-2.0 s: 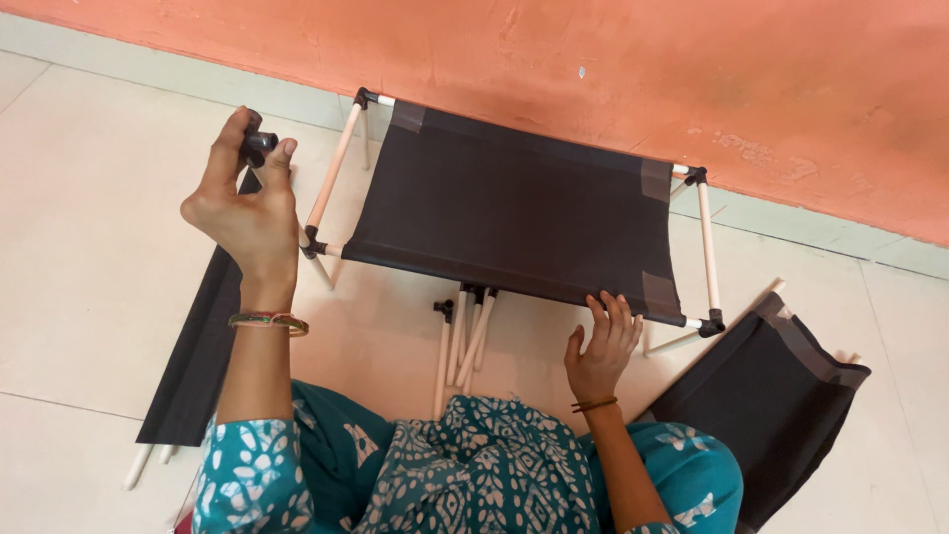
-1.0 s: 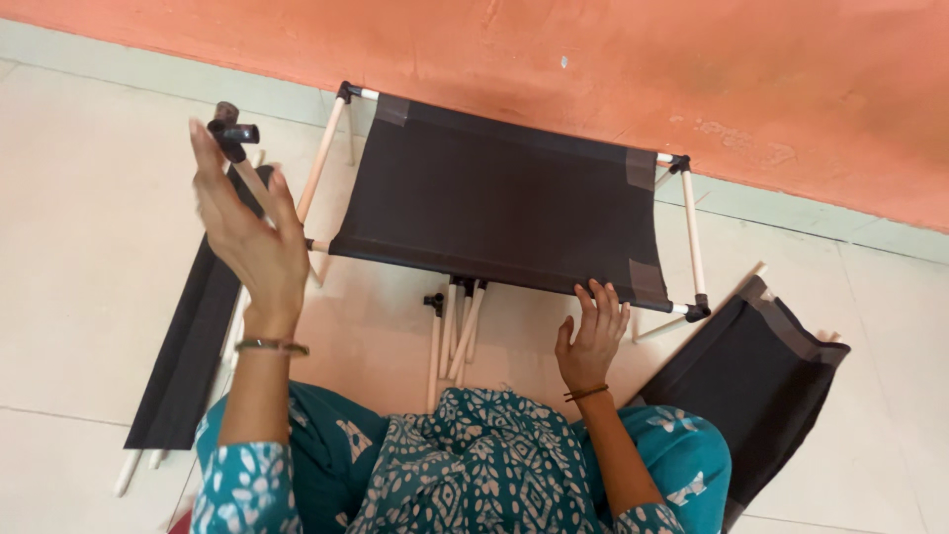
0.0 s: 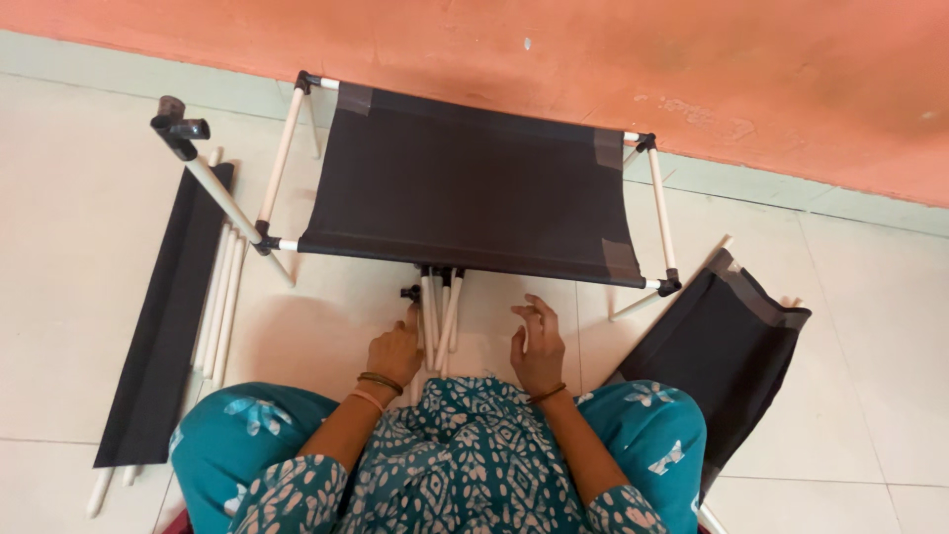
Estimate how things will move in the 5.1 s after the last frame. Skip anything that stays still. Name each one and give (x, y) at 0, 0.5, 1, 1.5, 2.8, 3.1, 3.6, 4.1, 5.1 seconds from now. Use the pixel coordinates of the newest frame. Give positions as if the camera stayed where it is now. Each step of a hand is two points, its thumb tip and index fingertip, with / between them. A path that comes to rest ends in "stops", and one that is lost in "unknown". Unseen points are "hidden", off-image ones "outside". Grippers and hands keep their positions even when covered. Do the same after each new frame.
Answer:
white rod with black connector: (414, 341) (430, 322) (492, 338) (609, 307) (752, 256) (741, 255) stops
left hand: (417, 352)/(411, 304) (431, 325)/(425, 298) (469, 366)/(474, 345) (444, 342)/(452, 334) (438, 334)/(448, 327) (430, 307)/(436, 300) (375, 262)/(382, 273) (378, 251)/(383, 265) (378, 253)/(382, 270)
right hand: (523, 327)/(517, 309) (513, 335)/(507, 325) (493, 338)/(488, 336) (618, 304)/(614, 300) (755, 249)/(755, 242) (745, 245)/(743, 240) (739, 244)/(742, 242) (743, 239)/(734, 247) (690, 273)/(701, 269)

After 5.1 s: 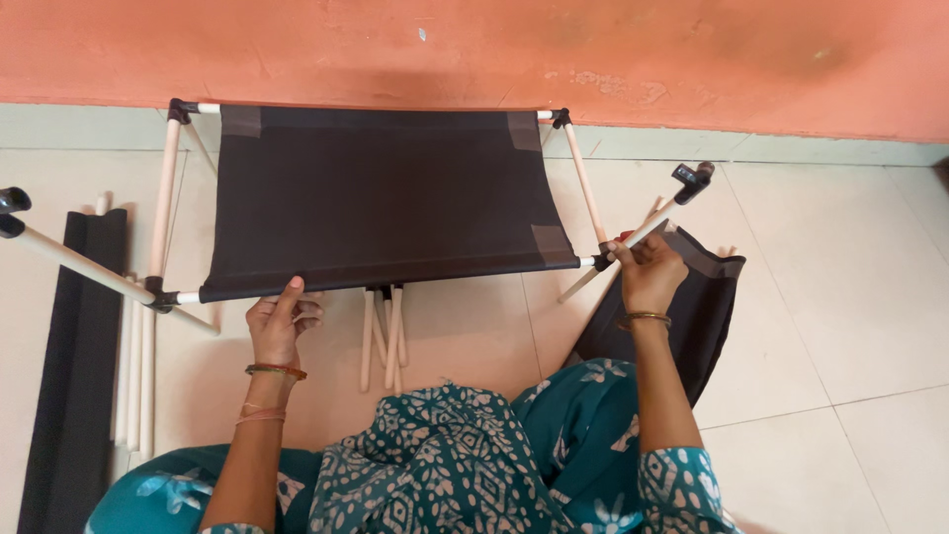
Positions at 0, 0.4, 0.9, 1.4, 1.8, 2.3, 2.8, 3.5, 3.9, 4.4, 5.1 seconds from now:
right hand: (613, 244)/(623, 239) (614, 249)/(617, 243) (688, 199)/(734, 178) (669, 153)/(670, 148) (663, 172)/(644, 167) (680, 164)/(687, 141) (694, 163)/(668, 199) (707, 166)/(688, 199) (688, 205)/(669, 199) (612, 239)/(620, 239) (610, 249)/(617, 244)

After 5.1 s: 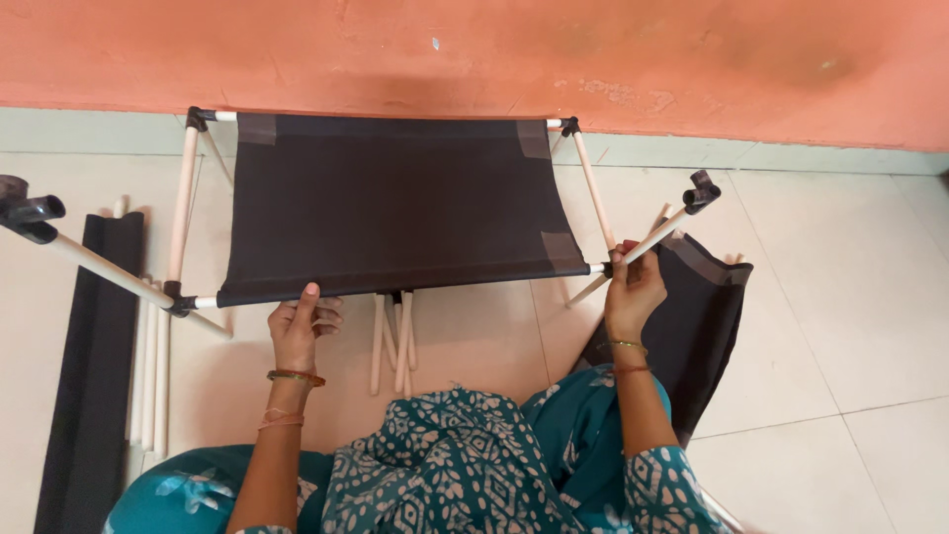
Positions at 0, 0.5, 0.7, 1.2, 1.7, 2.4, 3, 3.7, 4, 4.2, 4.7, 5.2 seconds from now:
black fabric shelf rack: (399, 205) (395, 203) (398, 202) (399, 201) (399, 201) (399, 201) (399, 201) (423, 217) (436, 247) (440, 261) (436, 254) (453, 258)
white rod with black connector: (92, 261) (92, 261) (92, 261) (92, 261) (92, 261) (92, 261) (92, 261) (125, 281) (145, 342) (135, 364) (120, 341) (120, 341)
white rod with black connector: (664, 230) (663, 229) (663, 229) (663, 229) (663, 229) (663, 229) (663, 229) (693, 250) (714, 277) (724, 300) (675, 302) (675, 302)
white rod with black connector: (403, 340) (403, 340) (403, 340) (399, 339) (405, 339) (421, 340) (387, 367) stops
black plastic corner connector: (199, 117) (199, 117) (199, 117) (199, 117) (199, 117) (199, 117) (199, 117) (215, 129) (219, 161) (221, 172) (209, 161) (234, 160)
short white rod: (218, 157) (218, 157) (218, 157) (218, 157) (218, 157) (218, 157) (218, 157) (230, 174) (234, 205) (234, 213) (220, 204) hidden
left hand: (311, 285)/(327, 305) (308, 286)/(326, 303) (310, 285)/(329, 301) (313, 285)/(331, 302) (313, 287)/(332, 302) (313, 287)/(331, 300) (312, 285)/(332, 299) (340, 302)/(360, 319) (357, 340)/(379, 359) (356, 357)/(377, 378) (285, 216)/(277, 208) (249, 207)/(227, 198)
right hand: (618, 253)/(624, 248) (545, 321)/(565, 294) (470, 351)/(463, 331) (415, 369)/(395, 342) (411, 366)/(396, 355) (417, 366)/(427, 354) (434, 317)/(430, 299) (492, 291)/(478, 277) (511, 325)/(496, 306) (510, 343)/(496, 322) (362, 255)/(368, 238) (234, 178)/(264, 161)

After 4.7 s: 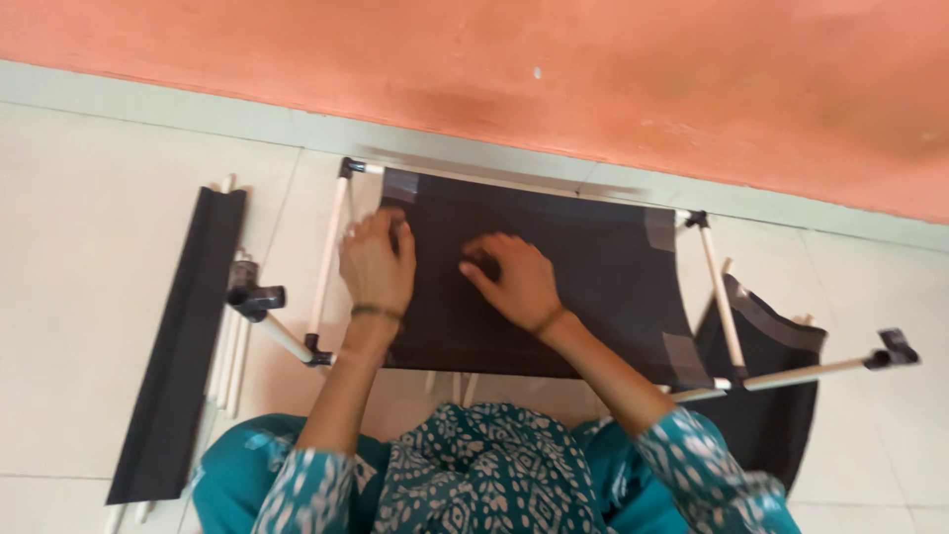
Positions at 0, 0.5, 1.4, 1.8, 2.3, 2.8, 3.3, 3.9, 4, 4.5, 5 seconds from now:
black fabric shelf rack: (534, 279) (538, 283) (544, 287) (547, 286) (547, 287) (543, 294) (538, 287) (544, 295) (542, 295) (539, 305) (551, 325)
black plastic corner connector: (350, 166) (359, 165) hidden hidden hidden (371, 177) (365, 168) (375, 167) (372, 167) (336, 149) (352, 160)
short white rod: (351, 205) hidden hidden hidden hidden hidden hidden hidden hidden (359, 191) (377, 213)
left hand: (403, 224)/(396, 215) (360, 208)/(343, 198) (365, 209)/(362, 209) (371, 211)/(363, 206) (368, 212)/(359, 202) (367, 206)/(358, 199) (368, 205)/(357, 197) (379, 167)/(376, 161) (376, 172)/(377, 164) (334, 146)/(341, 138) (350, 159)/(355, 143)
right hand: (465, 269)/(472, 254) (352, 180)/(378, 167) (357, 170)/(362, 176) (363, 168)/(360, 176) (361, 161)/(374, 156) (367, 167)/(376, 158) (373, 167)/(385, 153) (392, 174)/(398, 178) (392, 170)/(398, 176) (384, 198)/(395, 202) (411, 212)/(415, 208)

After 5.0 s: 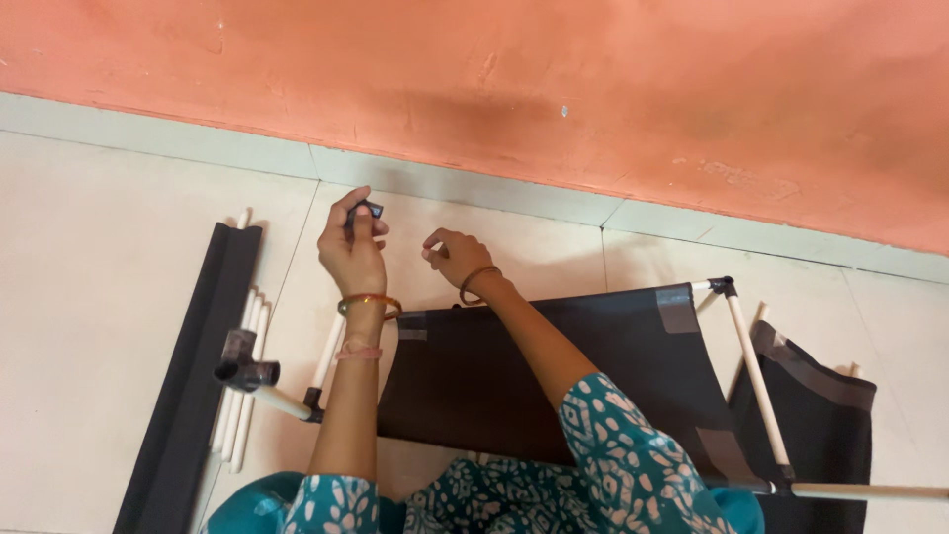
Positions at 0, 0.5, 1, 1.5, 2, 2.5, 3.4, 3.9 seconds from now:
black plastic corner connector: (363, 214) (398, 285) (435, 340) (458, 348) (448, 328) (432, 366) (429, 343) (412, 341)
short white rod: (389, 262) (418, 310) (509, 351) (520, 369) (488, 367) (488, 427) (492, 395) (547, 369)
left hand: (362, 208)/(367, 191) (399, 292)/(397, 256) (412, 345)/(441, 309) (470, 361)/(463, 312) (451, 317)/(462, 315) (427, 307)/(433, 353) (406, 288)/(434, 316) (371, 300)/(406, 313)
right hand: (424, 254)/(429, 249) (459, 282)/(463, 251) (500, 361)/(502, 337) (512, 375)/(509, 352) (493, 377)/(488, 379) (482, 401)/(502, 447) (488, 385)/(483, 386) (543, 370)/(532, 350)

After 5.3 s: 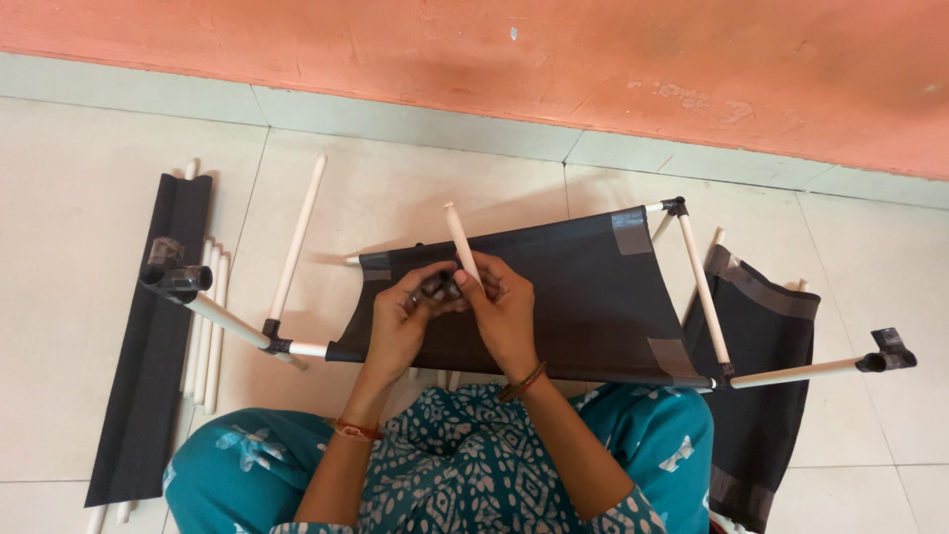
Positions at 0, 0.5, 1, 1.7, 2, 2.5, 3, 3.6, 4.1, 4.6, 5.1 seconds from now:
black plastic corner connector: (437, 285) (392, 266) (403, 270) (405, 269) (406, 247) (392, 261) (391, 258) (389, 254) (396, 259) (418, 266) (401, 258)
short white rod: (467, 258) (462, 297) (480, 304) (466, 302) (460, 284) (457, 329) (453, 298) (469, 315) (463, 316) (452, 316) (438, 310)
left hand: (437, 291)/(453, 266) (400, 268)/(402, 240) (398, 276)/(413, 248) (398, 277)/(418, 251) (407, 279)/(383, 222) (402, 263)/(406, 243) (407, 241)/(406, 254) (357, 230)/(393, 228) (359, 245)/(391, 237) (392, 248)/(421, 245) (367, 250)/(408, 240)
right hand: (460, 271)/(459, 255) (463, 309)/(459, 281) (470, 309)/(467, 285) (468, 308)/(465, 303) (459, 293)/(451, 285) (448, 302)/(427, 328) (438, 302)/(458, 306) (454, 315)/(451, 297) (451, 314)/(442, 289) (457, 319)/(451, 316) (444, 310)/(432, 307)

